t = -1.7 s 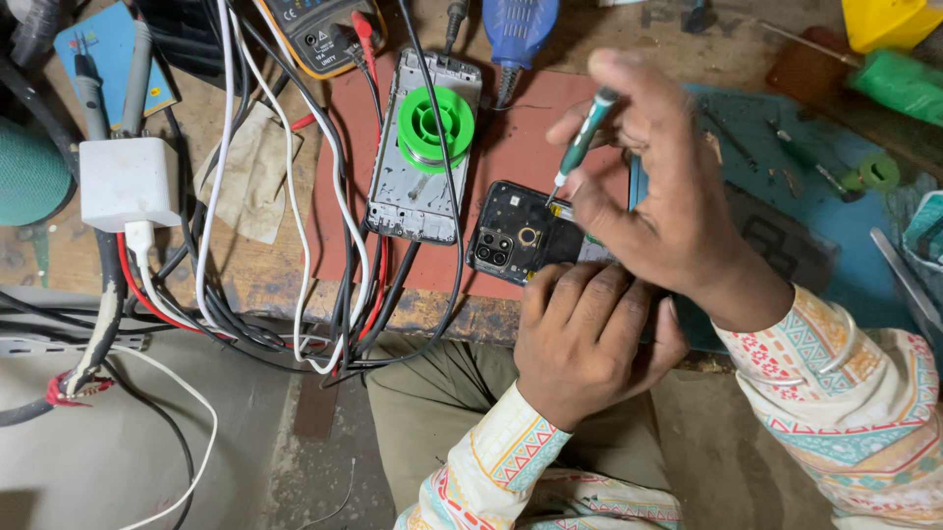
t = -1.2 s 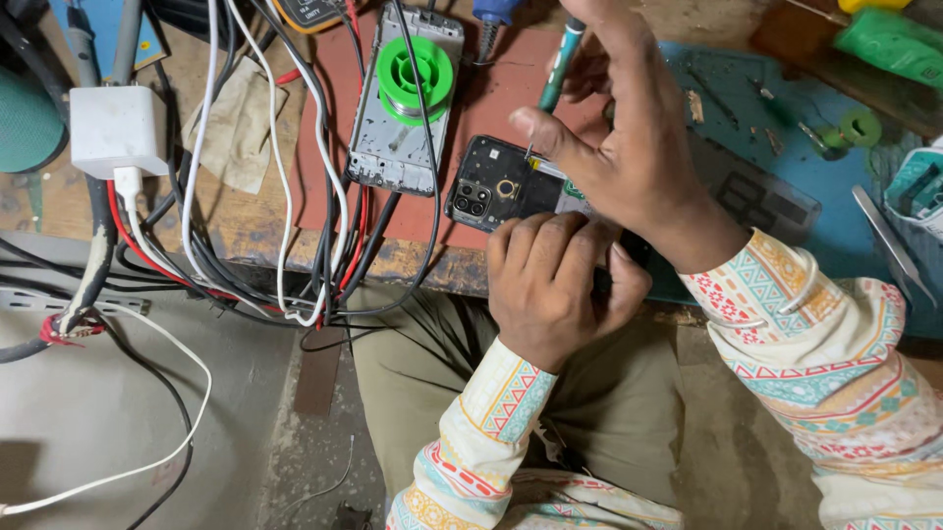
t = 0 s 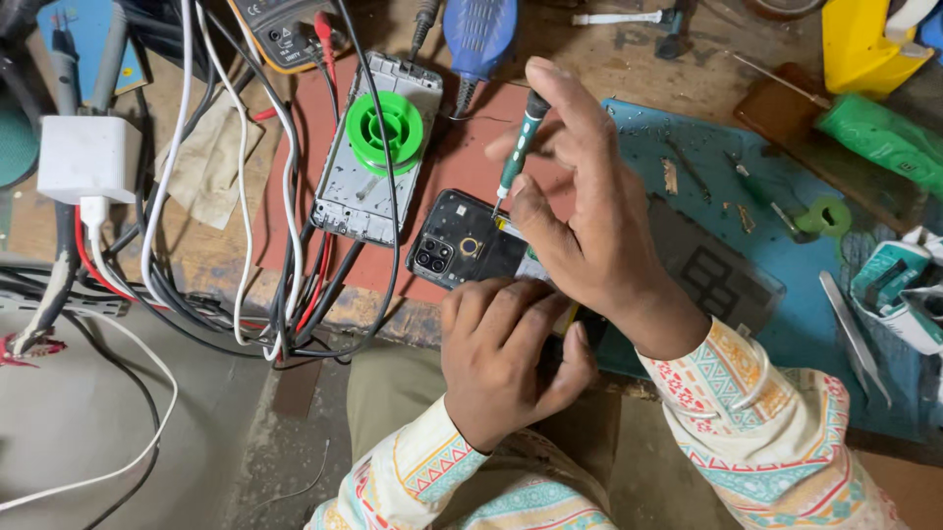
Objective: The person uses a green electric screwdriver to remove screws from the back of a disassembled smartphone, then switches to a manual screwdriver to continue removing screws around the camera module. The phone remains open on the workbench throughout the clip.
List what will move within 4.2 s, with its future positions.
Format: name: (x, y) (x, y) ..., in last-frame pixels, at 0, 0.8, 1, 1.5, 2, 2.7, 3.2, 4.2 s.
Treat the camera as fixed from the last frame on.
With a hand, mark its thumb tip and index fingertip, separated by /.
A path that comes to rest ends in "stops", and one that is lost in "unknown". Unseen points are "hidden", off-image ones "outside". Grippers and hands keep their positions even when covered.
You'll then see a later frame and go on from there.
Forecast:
green and white precision screwdriver: (519, 152) (594, 100) (719, 123) (867, 170) (918, 165) (555, 91) (581, 102) (511, 181)
gray phone back cover: (710, 272) (710, 272) (710, 272) (742, 296) (751, 259) (518, 150) stops
left hand: (573, 324)/(562, 292) (564, 325)/(546, 285) (578, 319)/(559, 280) (709, 338)/(727, 238) (710, 288)/(749, 199) (536, 318)/(535, 254) (520, 330)/(504, 299) (500, 280)/(483, 245)
right hand: (502, 183)/(549, 60) (569, 152)/(682, 26) (676, 156)/(701, 116) (863, 174)/(867, 158) outside/(927, 169) (545, 129)/(551, 80) (547, 140)/(562, 95) (510, 218)/(534, 129)

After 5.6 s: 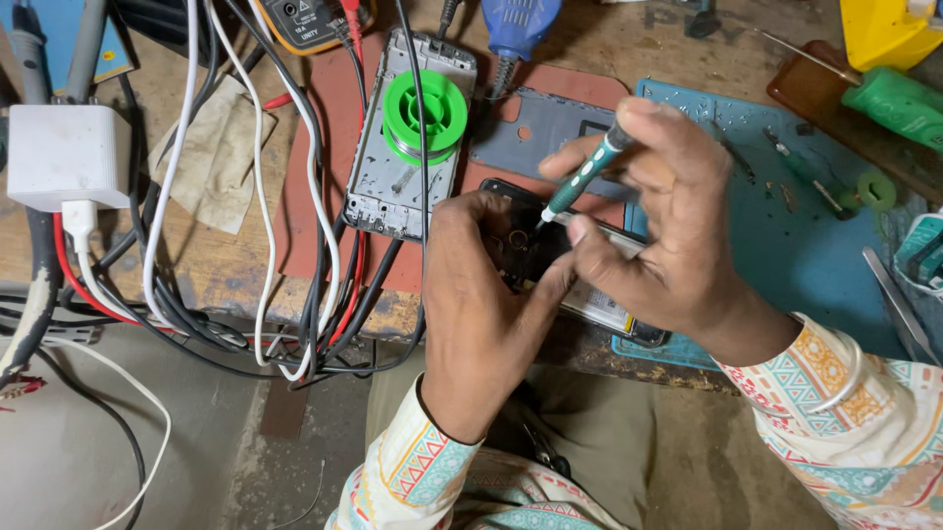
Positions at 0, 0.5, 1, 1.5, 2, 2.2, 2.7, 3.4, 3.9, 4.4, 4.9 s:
green and white precision screwdriver: (582, 178) (682, 71) (699, 52) (607, 157) (587, 174) (583, 175) (675, 185) (616, 158) (606, 169) (611, 182) (616, 178)
left hand: (567, 258)/(502, 201) (587, 267)/(531, 214) (617, 343)/(598, 324) (649, 349)/(631, 299) (634, 331)/(612, 292) (563, 263)/(535, 221) (559, 246)/(546, 206) (574, 252)/(480, 142) (568, 253)/(514, 164) (552, 258)/(558, 203) (567, 250)/(555, 192)
right hand: (561, 223)/(628, 116) (640, 117)/(737, 8) (676, 82)/(696, 48) (590, 206)/(681, 59) (584, 222)/(618, 117) (584, 218)/(611, 118) (567, 210)/(575, 157) (601, 193)/(668, 83) (588, 211)/(640, 99) (571, 244)/(635, 133) (610, 238)/(678, 132)

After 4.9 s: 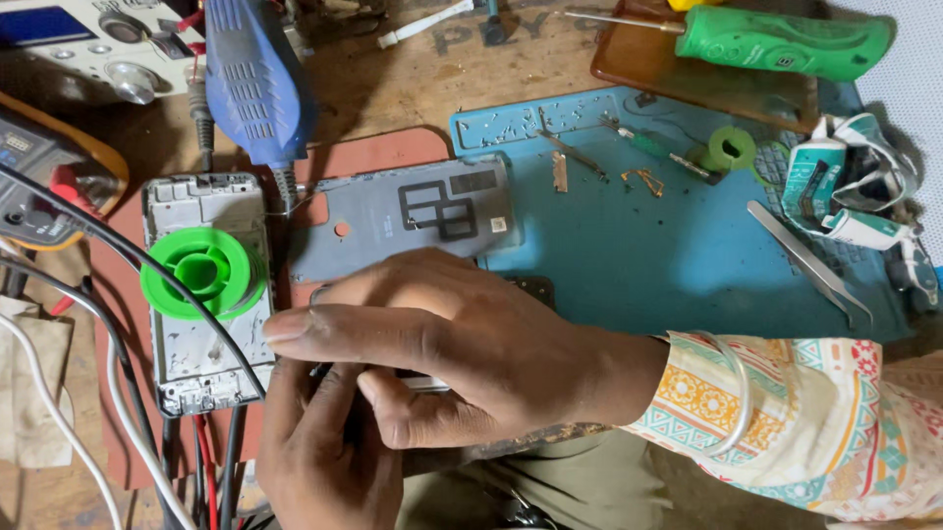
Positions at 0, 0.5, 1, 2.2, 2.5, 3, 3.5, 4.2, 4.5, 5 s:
green and white precision screwdriver: (342, 342) (348, 333) (366, 265) (356, 335) (337, 380) (329, 394) (348, 373) (337, 357) (402, 229) (415, 165)
left hand: (389, 371)/(347, 324) (423, 399)/(353, 401) (442, 406)/(385, 445) (449, 444)/(407, 447) (400, 428)/(327, 421) (385, 391)/(343, 383) (390, 400)/(356, 368) (391, 389)/(317, 388) (417, 392)/(323, 375) (420, 402)/(340, 408)
right hand: (384, 385)/(329, 323) (369, 370)/(339, 289) (371, 308)/(388, 169) (381, 375)/(345, 288) (381, 422)/(327, 367) (355, 432)/(310, 367) (367, 420)/(329, 351) (357, 405)/(310, 318) (395, 282)/(384, 183) (394, 211)/(416, 124)

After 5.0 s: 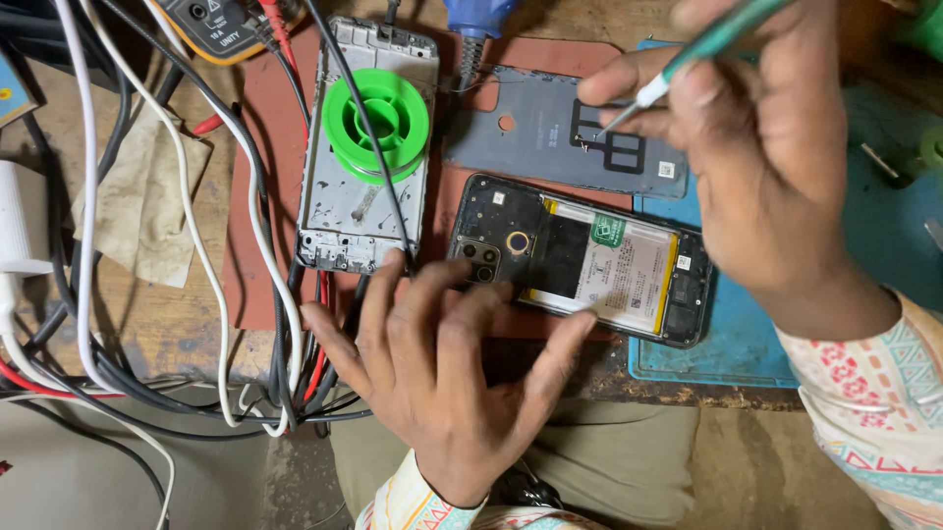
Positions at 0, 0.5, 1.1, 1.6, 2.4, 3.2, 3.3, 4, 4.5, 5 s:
green and white precision screwdriver: (704, 47) (548, 236) (536, 264) (511, 274) (506, 280) (644, 44) (648, 30) (539, 100) (499, 103) (513, 124)
black cable: (399, 213) (396, 224) (372, 229) (307, 221) stops
left hand: (579, 326)/(495, 309) (580, 369)/(538, 371) (532, 362)/(495, 351) (511, 299)/(468, 281) (523, 291)/(444, 280) (556, 305)/(429, 256) (554, 308)/(425, 258) (562, 328)/(443, 271) (562, 328)/(445, 269) (550, 317)/(448, 261)
right hand: (662, 96)/outside (539, 279)/(597, 131) (532, 312)/(551, 202) (512, 318)/(520, 214) (498, 317)/(518, 206) (630, 70)/outside (638, 57)/outside (511, 160)/(599, 19) (482, 165)/(530, 31) (478, 149)/(498, 69)

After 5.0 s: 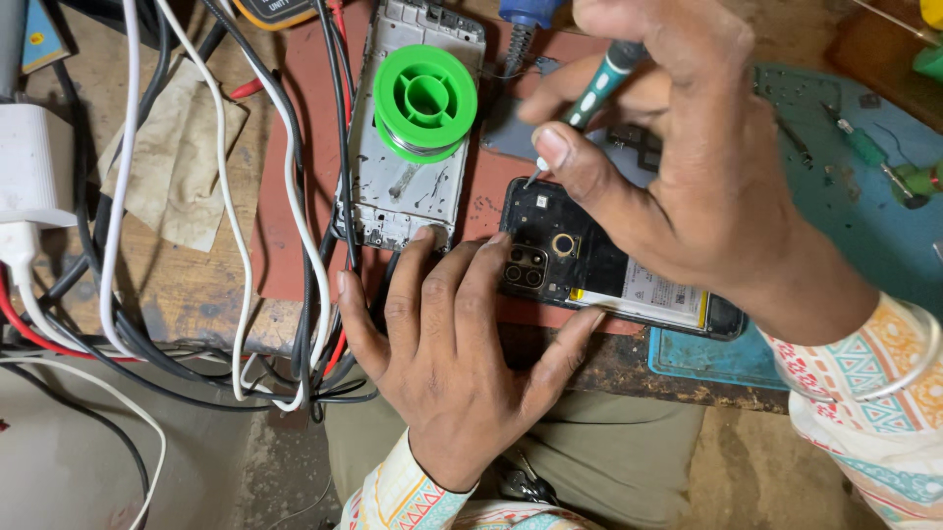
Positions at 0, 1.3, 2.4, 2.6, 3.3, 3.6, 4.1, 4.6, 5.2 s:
green and white precision screwdriver: (588, 103) (572, 150) (543, 163) (576, 128) (567, 144) (557, 163) (567, 150) (580, 122) (585, 111)
right hand: (548, 127)/(580, 46) (579, 185)/(573, 112) (547, 162)/(617, 131) (549, 156)/(560, 109) (569, 174)/(553, 118) (549, 152)/(607, 115) (560, 168)/(555, 117) (548, 174)/(568, 102) (590, 155)/(673, 18)

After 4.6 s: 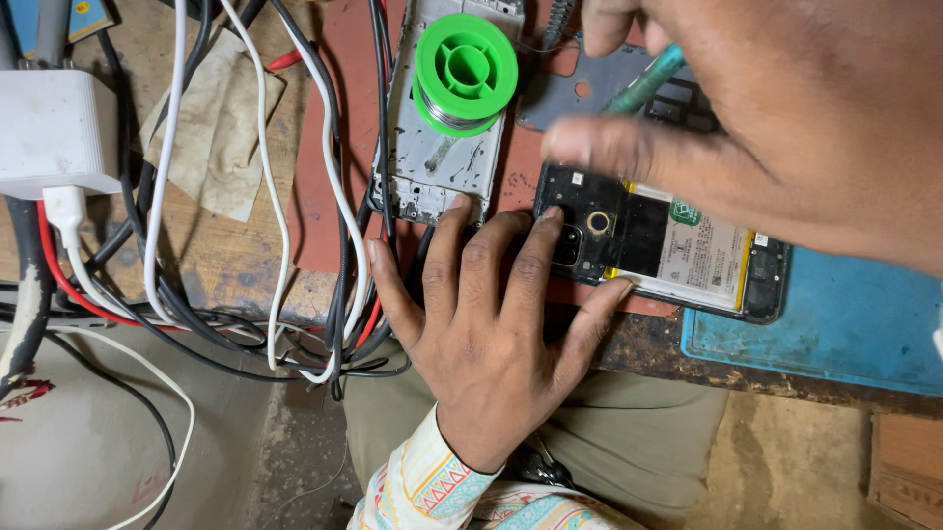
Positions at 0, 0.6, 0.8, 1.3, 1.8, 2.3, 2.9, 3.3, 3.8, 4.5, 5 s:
green and white precision screwdriver: (642, 84) (642, 77) (643, 80) (649, 79) (649, 83) (659, 53) (678, 42) (648, 89) (637, 87) (601, 139) (632, 85)
left hand: (621, 285)/(547, 214) (625, 281)/(553, 214) (627, 281)/(553, 213) (626, 282)/(556, 213) (628, 282)/(557, 213) (630, 282)/(557, 214) (631, 280)/(538, 207) (628, 276)/(541, 250) stops
right hand: (603, 140)/(632, 63) (643, 124)/outside (616, 149)/outside (613, 139)/outside (625, 132)/outside (671, 96)/outside (674, 99)/outside (643, 133)/outside (627, 135)/outside (582, 173)/(628, 78) (592, 153)/(702, 10)

